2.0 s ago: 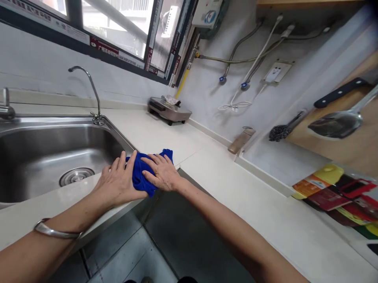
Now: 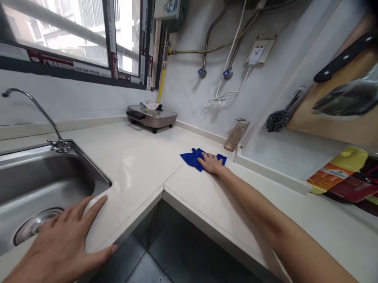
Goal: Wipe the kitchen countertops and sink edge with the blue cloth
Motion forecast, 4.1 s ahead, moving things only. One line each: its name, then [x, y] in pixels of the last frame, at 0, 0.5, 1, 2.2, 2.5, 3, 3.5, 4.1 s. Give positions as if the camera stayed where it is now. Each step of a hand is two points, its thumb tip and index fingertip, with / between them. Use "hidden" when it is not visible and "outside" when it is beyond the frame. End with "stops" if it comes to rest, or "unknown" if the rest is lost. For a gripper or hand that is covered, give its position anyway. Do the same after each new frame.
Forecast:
blue cloth: [200, 160] [123, 178] [119, 204] [152, 153] [172, 161] [186, 183] [207, 211] [192, 201]
left hand: [109, 234]/[104, 198] [111, 248]/[96, 194] [110, 254]/[92, 193] [113, 261]/[103, 203] [114, 258]/[103, 202] [109, 245]/[101, 197] [108, 239]/[98, 197] [111, 238]/[101, 197]
right hand: [197, 158]/[201, 154] [116, 180]/[127, 166] [111, 207]/[111, 188] [150, 150]/[154, 147] [169, 159]/[173, 154] [184, 184]/[186, 172] [203, 216]/[197, 195] [190, 217]/[178, 195]

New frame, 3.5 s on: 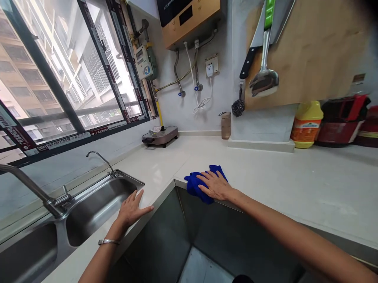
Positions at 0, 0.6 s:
blue cloth: [204, 183] [195, 181]
right hand: [199, 186]/[197, 177] [195, 191]/[185, 180]

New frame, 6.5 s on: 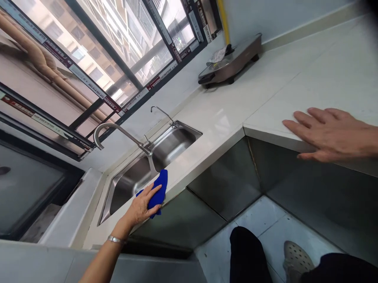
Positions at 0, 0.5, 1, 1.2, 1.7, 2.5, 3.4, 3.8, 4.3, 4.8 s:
blue cloth: [156, 193] [203, 150] [238, 116] [240, 115] [229, 130] [242, 120] [233, 132] [262, 146] [272, 177] [251, 210]
left hand: [159, 204]/[160, 186] [208, 161]/[206, 146] [250, 116]/[246, 111] [251, 113]/[248, 109] [232, 142]/[235, 127] [244, 133]/[252, 114] [242, 136]/[247, 123] [271, 149]/[253, 132] [262, 161]/[261, 151] [235, 202]/[247, 190]
right hand: [291, 153]/[288, 132] [296, 148]/[288, 129] [292, 147]/[281, 125] [294, 146]/[283, 125] [294, 143]/[282, 126] [289, 142]/[279, 122] [290, 143]/[282, 123] [290, 142]/[281, 122] [286, 132]/[280, 123] [265, 219]/[264, 202]

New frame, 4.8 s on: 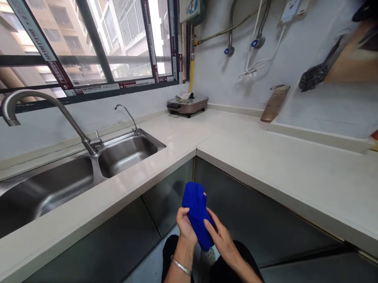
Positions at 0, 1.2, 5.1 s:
blue cloth: [197, 214] [219, 234] [283, 164]
left hand: [189, 207]/[197, 196] [202, 226]/[195, 220] unknown
right hand: [206, 220]/[204, 208] [228, 219]/[220, 219] [288, 150]/[285, 147]

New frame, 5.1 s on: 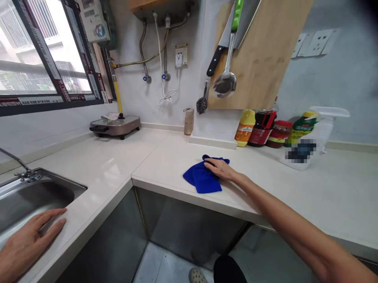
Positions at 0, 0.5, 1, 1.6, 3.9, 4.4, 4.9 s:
blue cloth: [205, 175] [202, 173] [217, 166] [152, 160] [191, 154] [182, 166] [222, 191]
right hand: [204, 163]/[202, 159] [193, 171]/[197, 163] [204, 161]/[210, 159] [142, 158]/[149, 154] [179, 151]/[186, 149] [172, 169]/[172, 160] [212, 195]/[204, 181]

